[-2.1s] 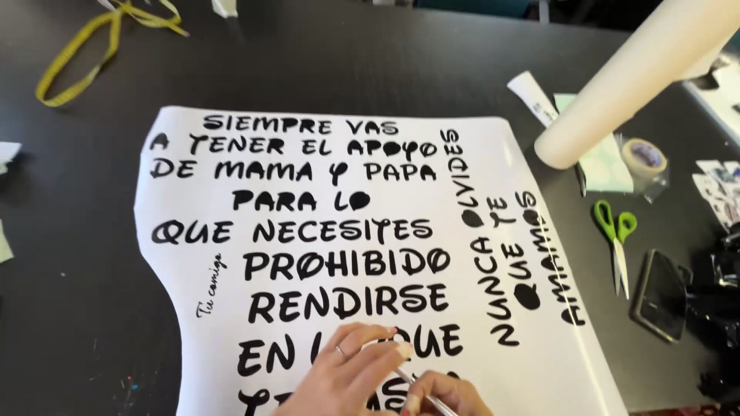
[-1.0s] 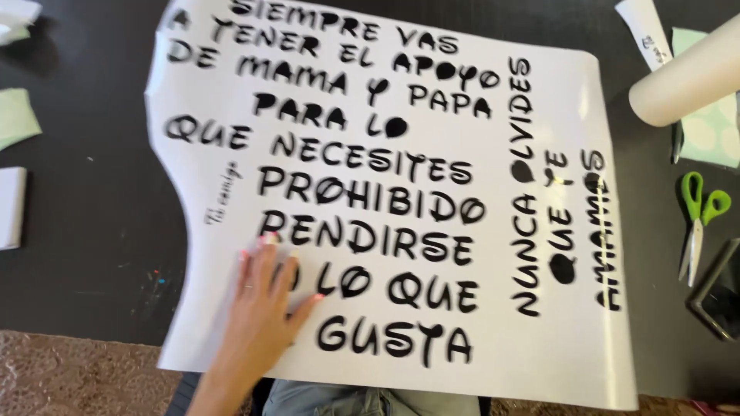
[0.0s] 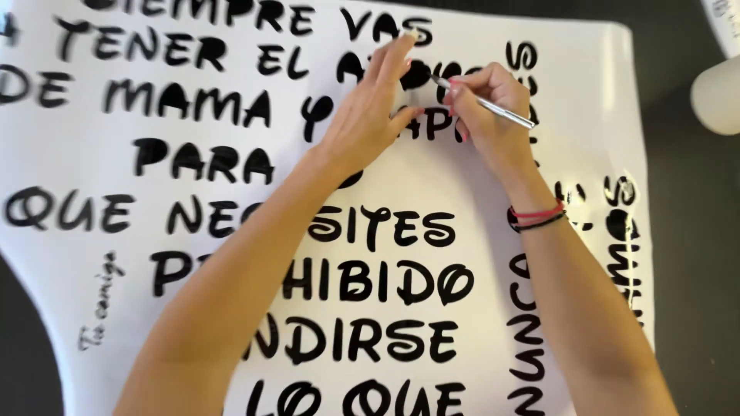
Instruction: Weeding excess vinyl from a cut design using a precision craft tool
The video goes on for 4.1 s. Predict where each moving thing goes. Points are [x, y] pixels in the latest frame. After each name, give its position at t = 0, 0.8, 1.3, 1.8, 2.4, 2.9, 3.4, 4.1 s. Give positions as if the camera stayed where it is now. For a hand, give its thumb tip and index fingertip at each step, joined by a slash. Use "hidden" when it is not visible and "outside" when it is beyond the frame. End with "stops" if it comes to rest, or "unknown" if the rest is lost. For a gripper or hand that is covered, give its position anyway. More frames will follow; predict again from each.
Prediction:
silver craft knife: [483, 103] [467, 109] [470, 102] [464, 94] [458, 100] [473, 98] [479, 86] [398, 83]
left hand: [419, 109]/[412, 33] [417, 109]/[430, 58] [408, 96]/[412, 65] [384, 81]/[386, 70] [415, 110]/[412, 65] [358, 95]/[378, 68] [272, 30]/outside [318, 80]/[321, 4]
right hand: [452, 82]/[457, 91] [439, 89]/[444, 102] [432, 92]/[438, 95] [444, 85]/[437, 84] [432, 89]/[433, 91] [443, 83]/[440, 89] [452, 71]/[455, 72] [378, 77]/[378, 80]

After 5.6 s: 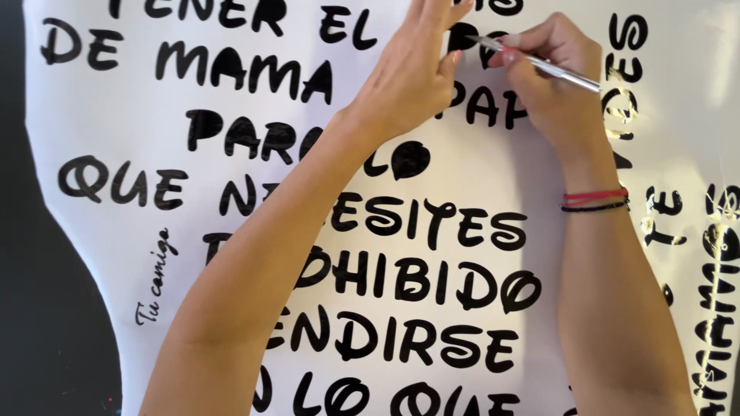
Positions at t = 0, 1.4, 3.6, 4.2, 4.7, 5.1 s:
white vinyl sheet with black lettering: [405, 250] [405, 250] [405, 250] [393, 237] [401, 251] [402, 256]
silver craft knife: [536, 64] [526, 58] [612, 21] [523, 194] [523, 244] [458, 253]
left hand: [443, 58]/outside [420, 55]/[452, 4] [404, 162]/[457, 80] outside/[515, 399] outside outside
right hand: [510, 52]/[514, 54] [487, 40]/[491, 54] outside/[568, 9] [514, 168]/[495, 178] [501, 230]/[501, 234] [449, 240]/[449, 252]

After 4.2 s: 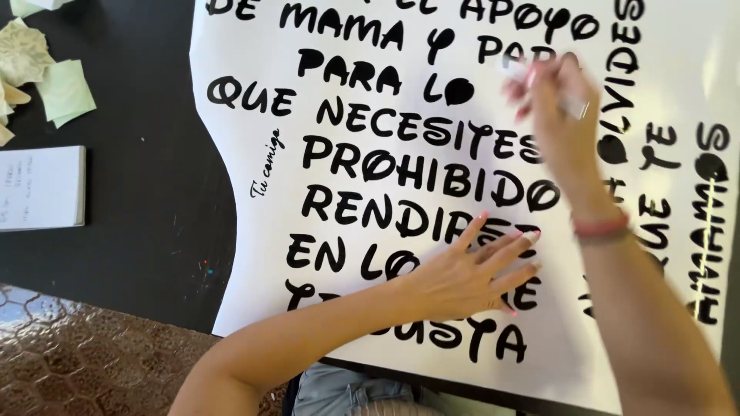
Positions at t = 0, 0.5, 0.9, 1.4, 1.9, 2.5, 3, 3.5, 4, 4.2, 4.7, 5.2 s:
silver craft knife: [546, 89] [545, 145] [494, 148] [489, 153] [495, 153] [495, 153] [499, 150] [459, 72] [435, 100] [429, 105] [421, 88] [400, 80]
left hand: [518, 316]/[536, 264] [489, 297]/[496, 281] [494, 295]/[468, 289] [492, 271]/[464, 268] [495, 281]/[458, 284] [496, 288]/[453, 291] [497, 292]/[461, 288] [478, 338]/[491, 301] [399, 113]/[387, 41] [402, 124]/[392, 47] [359, 88]/[372, 41] [332, 87]/[320, 17]
right hand: [540, 68]/[525, 78] [528, 135]/[528, 139] [488, 136]/[487, 149] [481, 142]/[481, 157] [488, 138]/[482, 153] [489, 139]/[488, 153] [493, 135]/[491, 148] [437, 69]/[441, 73] [414, 89]/[423, 101] [412, 90]/[422, 103] [396, 74]/[404, 87] [386, 63]/[388, 74]

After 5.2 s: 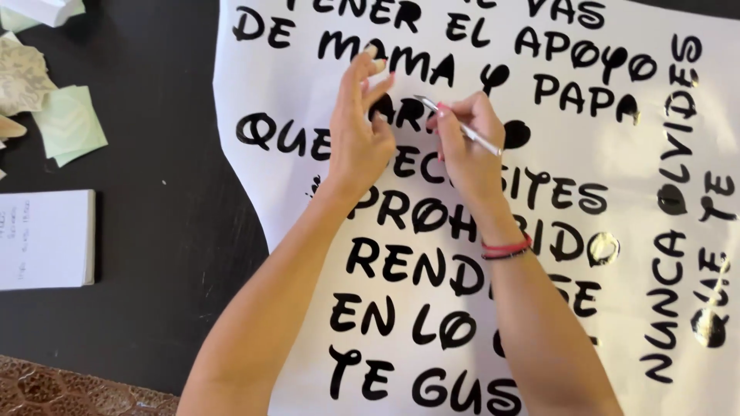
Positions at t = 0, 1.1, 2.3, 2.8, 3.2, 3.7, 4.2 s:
silver craft knife: [460, 126] [446, 120] [432, 119] [458, 131] [425, 69] [421, 79] [440, 67]
left hand: [375, 125]/[372, 55] [377, 113]/[388, 63] [353, 114]/[387, 73] [348, 55]/outside [373, 81]/[369, 6] [366, 87]/[374, 17] [342, 70]/[373, 15]
right hand: [445, 108]/[447, 120] [422, 104]/[426, 117] [411, 106]/[414, 119] [439, 107]/[443, 127] [414, 50]/[411, 62] [399, 65]/[402, 76] [419, 46]/[415, 59]

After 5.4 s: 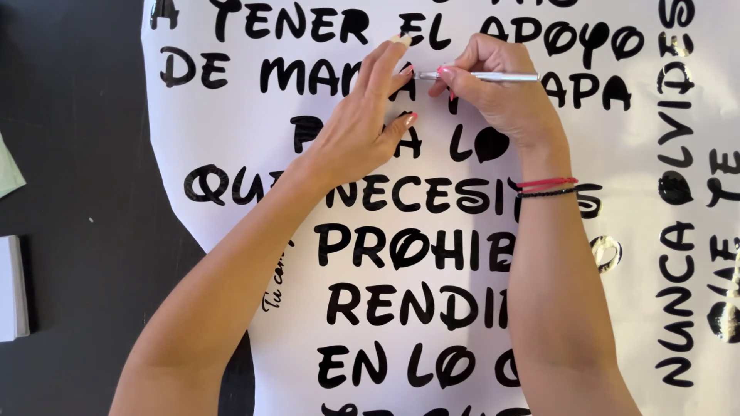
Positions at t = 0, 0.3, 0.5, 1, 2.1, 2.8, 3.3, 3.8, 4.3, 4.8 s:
silver craft knife: [478, 76] [469, 69] [449, 54] [411, 49] [400, 44] [409, 45] [400, 49] [398, 40] [434, 35] [406, 40]
left hand: [409, 116]/[408, 46] [380, 100]/[391, 40] [317, 94]/[330, 35] [315, 76]/outside [341, 54]/outside [318, 51]/outside [329, 53]/outside [328, 44]/outside [283, 35]/outside [199, 32]/outside
right hand: [441, 71]/[457, 83] [428, 65]/[446, 78] [412, 41]/[427, 59] [399, 35]/[396, 44] [378, 31]/[381, 42] [394, 31]/[393, 40] [385, 33]/[393, 48] [380, 24]/[387, 35] [419, 20]/[414, 30] [391, 22]/[390, 39]

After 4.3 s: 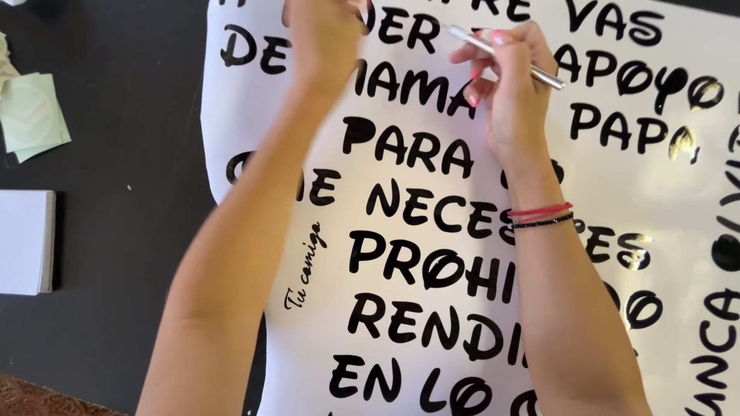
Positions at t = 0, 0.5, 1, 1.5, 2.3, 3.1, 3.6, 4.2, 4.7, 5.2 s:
silver craft knife: [506, 58] [479, 59] [467, 32] [362, 11] [351, 14] [343, 17] outside outside outside hidden
left hand: [345, 32]/outside [265, 17]/outside outside [329, 36]/outside [315, 33]/outside [292, 31]/outside [224, 1]/outside [248, 34]/outside [244, 21]/outside [204, 29]/outside
right hand: [494, 41]/[487, 50] [468, 38]/[462, 55] [444, 8]/[447, 20] [341, 1]/[341, 11] outside/[335, 11] outside/[327, 15] outside outside outside outside

